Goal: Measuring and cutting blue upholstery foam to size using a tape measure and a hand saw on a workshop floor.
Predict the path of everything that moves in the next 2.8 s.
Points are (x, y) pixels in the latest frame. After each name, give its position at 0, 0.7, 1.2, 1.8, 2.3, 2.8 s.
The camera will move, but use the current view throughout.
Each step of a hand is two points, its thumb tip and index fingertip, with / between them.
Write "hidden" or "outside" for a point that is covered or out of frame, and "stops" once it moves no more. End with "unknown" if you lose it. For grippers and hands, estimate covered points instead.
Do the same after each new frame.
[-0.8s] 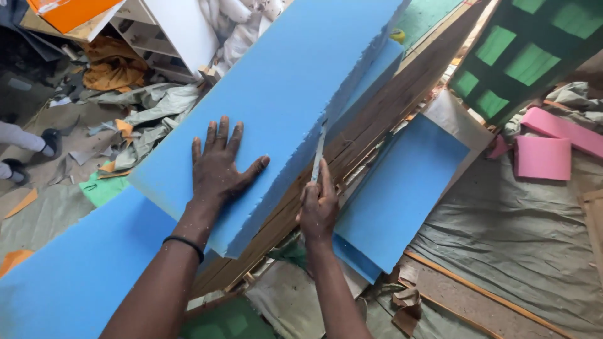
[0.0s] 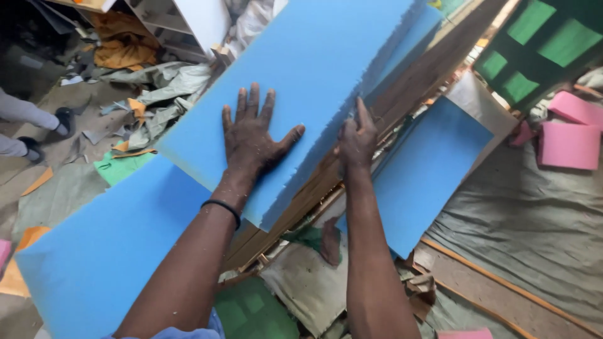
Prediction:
thin metal saw blade: (356, 115) (330, 174) (324, 181) (297, 213) (286, 227) (286, 208)
right hand: (349, 125)/(357, 99) (329, 179)/(338, 151) (325, 185)/(336, 155) (296, 220)/(310, 188) (286, 234)/(299, 203) (282, 215)/(300, 187)

